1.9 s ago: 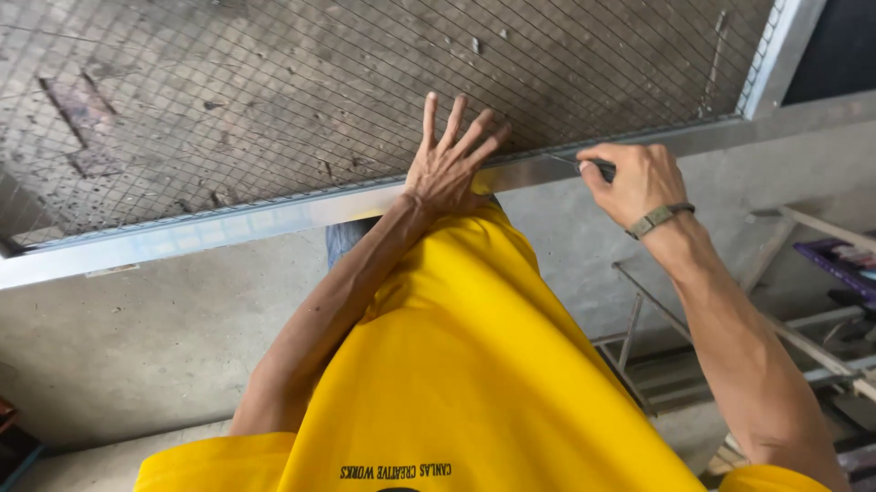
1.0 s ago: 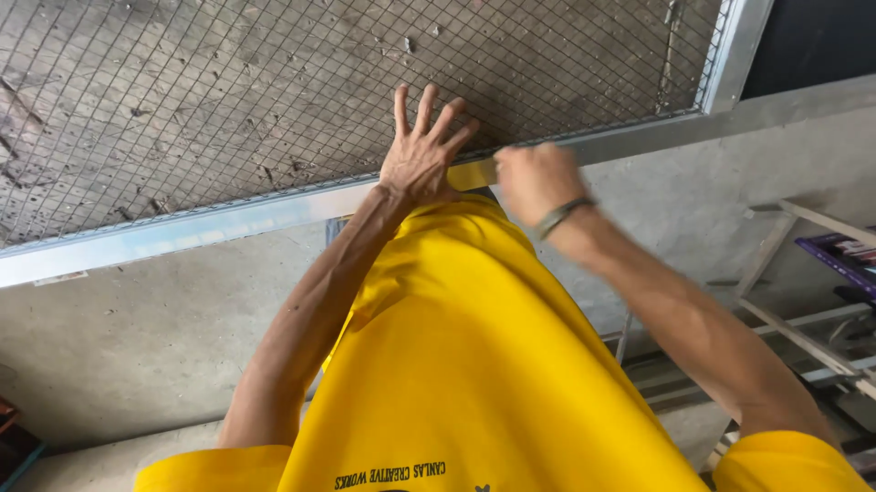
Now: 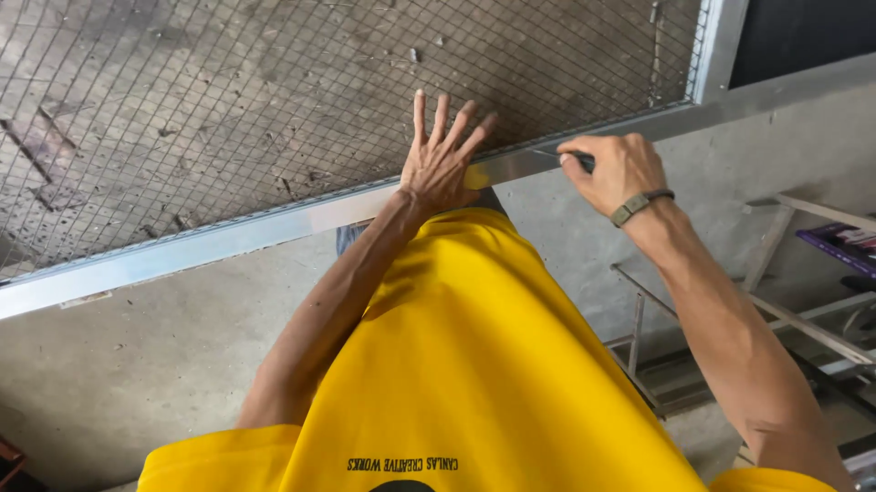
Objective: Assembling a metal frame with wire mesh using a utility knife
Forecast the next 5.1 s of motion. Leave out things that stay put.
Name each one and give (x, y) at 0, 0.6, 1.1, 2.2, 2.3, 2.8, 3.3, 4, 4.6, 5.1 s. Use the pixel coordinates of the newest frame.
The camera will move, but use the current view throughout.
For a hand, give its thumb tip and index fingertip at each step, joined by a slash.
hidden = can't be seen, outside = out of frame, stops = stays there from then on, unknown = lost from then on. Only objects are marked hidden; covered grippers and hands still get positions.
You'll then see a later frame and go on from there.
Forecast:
black-handled screwdriver: (575, 159) (698, 112) (642, 136) (612, 135) (627, 137) (612, 140) (616, 137) (623, 157) (582, 170) (584, 171)
left hand: (483, 198)/(494, 117) (564, 176)/(582, 90) (567, 167)/(579, 100) (575, 167)/(575, 98) (580, 169)/(583, 97) (560, 171)/(552, 109) (543, 181)/(548, 121) (544, 176)/(534, 153) (590, 124)/(589, 115) (576, 135)/(578, 110)
right hand: (567, 158)/(560, 150) (699, 128)/(683, 101) (639, 137)/(623, 129) (609, 136)/(597, 128) (625, 139)/(612, 131) (610, 141)/(599, 130) (626, 140)/(608, 131) (614, 132)/(594, 122) (561, 154)/(556, 142) (560, 153)/(555, 142)

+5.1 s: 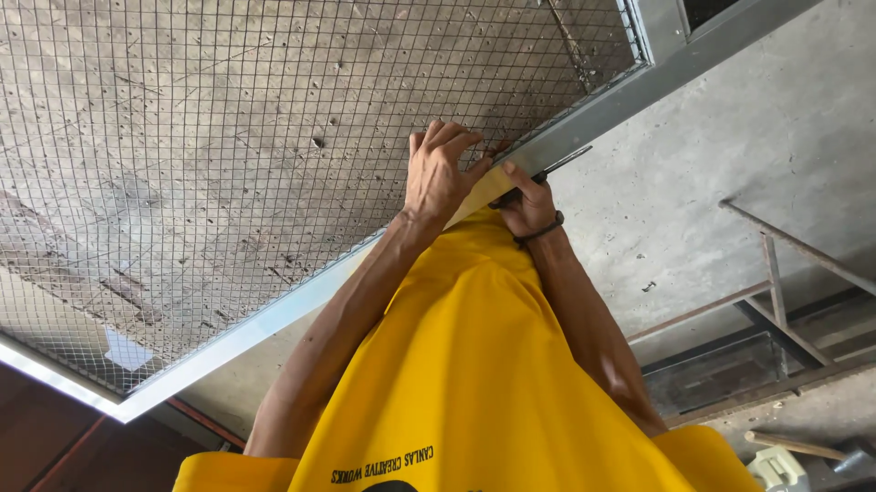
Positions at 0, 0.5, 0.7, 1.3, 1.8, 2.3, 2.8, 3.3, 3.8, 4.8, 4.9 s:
black-handled screwdriver: (538, 179) (537, 177) (536, 177) (580, 173) (569, 180) (517, 183) (513, 186) (521, 186) (641, 152) (631, 113) (635, 107)
left hand: (492, 164)/(482, 140) (495, 153)/(489, 133) (499, 154)/(491, 132) (479, 183)/(462, 159) (459, 209)/(449, 163) (448, 212)/(456, 165) (458, 219)/(472, 171) (464, 219)/(469, 174) (482, 212)/(474, 165) (560, 166)/(541, 105) (561, 164)/(540, 105)
right hand: (505, 168)/(498, 158) (502, 156)/(505, 146) (502, 166)/(507, 156) (563, 159)/(551, 167) (551, 161)/(536, 166) (500, 169)/(507, 207) (494, 173)/(499, 202) (496, 178)/(495, 184) (620, 155)/(625, 147) (621, 116)/(605, 108) (631, 111)/(613, 98)

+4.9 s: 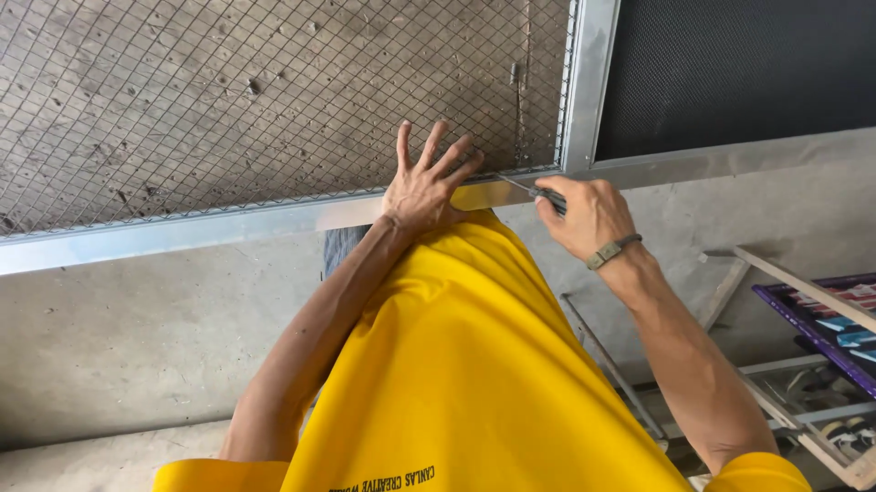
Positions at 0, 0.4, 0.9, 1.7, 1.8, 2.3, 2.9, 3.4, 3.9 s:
black-handled screwdriver: (547, 197) (559, 211) (529, 190) (512, 194) (512, 189) (515, 189) (512, 192) (506, 189) (474, 185)
left hand: (477, 216)/(480, 160) (472, 213)/(480, 159) (464, 213)/(480, 159) (461, 210)/(479, 162) (461, 209)/(479, 160) (462, 212)/(481, 163) (452, 220)/(468, 154) (451, 220)/(453, 158) (453, 213)/(451, 158)
right hand: (544, 198)/(535, 182) (551, 212)/(542, 197) (523, 187)/(511, 179) (507, 190)/(498, 187) (505, 186)/(497, 182) (504, 185)/(500, 182) (502, 190)/(497, 183) (497, 187)/(488, 179) (476, 191)/(479, 194)

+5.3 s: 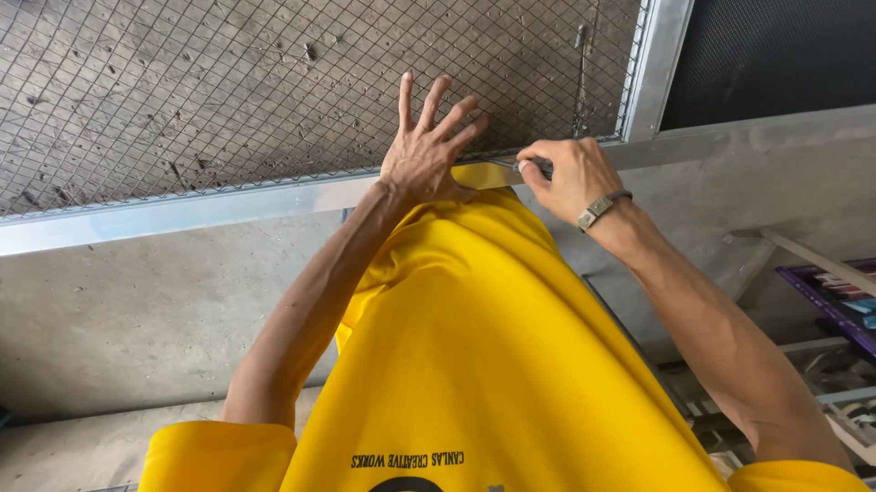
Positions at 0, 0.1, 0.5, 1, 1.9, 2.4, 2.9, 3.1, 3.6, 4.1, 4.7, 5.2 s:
black-handled screwdriver: (534, 164) (534, 162) (519, 159) (511, 169) (485, 172) (665, 157) (650, 148) (636, 151) (628, 159) (627, 161) (595, 153) (621, 161)
left hand: (487, 205)/(490, 116) (487, 204)/(489, 117) (479, 206)/(489, 117) (479, 203)/(488, 116) (475, 206)/(487, 120) (573, 189)/(607, 92) (565, 186)/(581, 124) (566, 179)/(572, 131) (564, 179)/(570, 133) (564, 183)/(568, 140) (570, 189)/(568, 135) (560, 192)/(566, 112)
right hand: (527, 163)/(520, 159) (526, 160)/(518, 159) (508, 160)/(509, 156) (512, 176)/(510, 153) (486, 179)/(491, 172) (660, 163)/(652, 143) (651, 153)/(634, 138) (637, 154)/(616, 141) (629, 161)/(613, 150) (627, 164)/(608, 150) (602, 159)/(594, 153) (618, 160)/(603, 150)

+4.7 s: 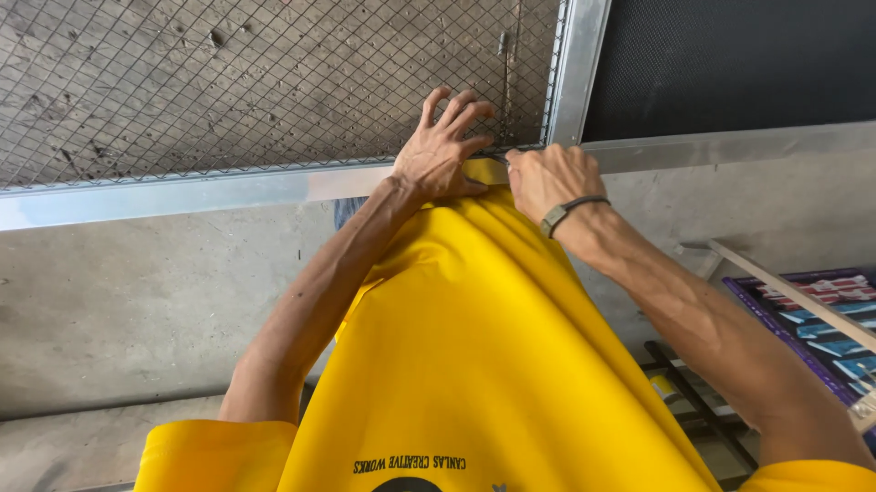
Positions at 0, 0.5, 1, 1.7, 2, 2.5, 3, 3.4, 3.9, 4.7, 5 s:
black-handled screwdriver: (512, 160) (535, 169) (500, 162) (502, 157) (501, 166) (485, 164) (606, 182) (609, 178) (570, 176) (566, 162) (597, 100)
left hand: (493, 195)/(492, 141) (482, 198)/(488, 117) (484, 199)/(486, 117) (484, 192)/(480, 110) (482, 191)/(475, 106) (473, 189)/(478, 121) (519, 142)/(536, 107) (532, 127)/(551, 61) (547, 135)/(564, 45) (538, 136)/(564, 44) (554, 37)/outside
right hand: (517, 166)/(513, 160) (530, 168)/(520, 157) (504, 163)/(508, 167) (496, 158)/(491, 144) (495, 167)/(488, 154) (487, 170)/(474, 165) (603, 187)/(606, 171) (606, 187)/(608, 164) (571, 187)/(573, 155) (564, 179)/(566, 146) (589, 107)/(607, 51)

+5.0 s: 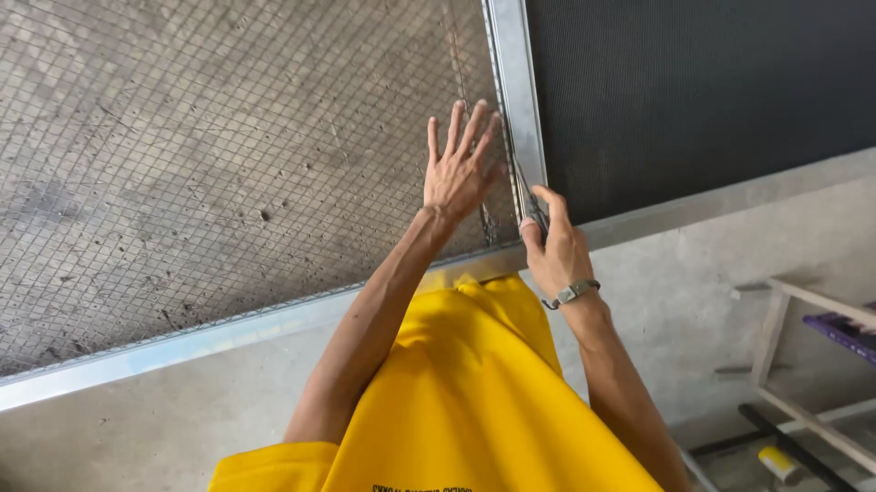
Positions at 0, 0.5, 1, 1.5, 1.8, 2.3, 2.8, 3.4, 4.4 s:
black-handled screwdriver: (535, 212) (523, 150) (512, 95) outside outside outside outside outside outside
left hand: (503, 166)/(498, 116) (490, 115)/(480, 64) (487, 29)/outside outside outside outside outside outside outside
right hand: (529, 218)/(533, 177) (520, 159)/(523, 122) (513, 106)/(508, 72) outside outside outside outside outside outside

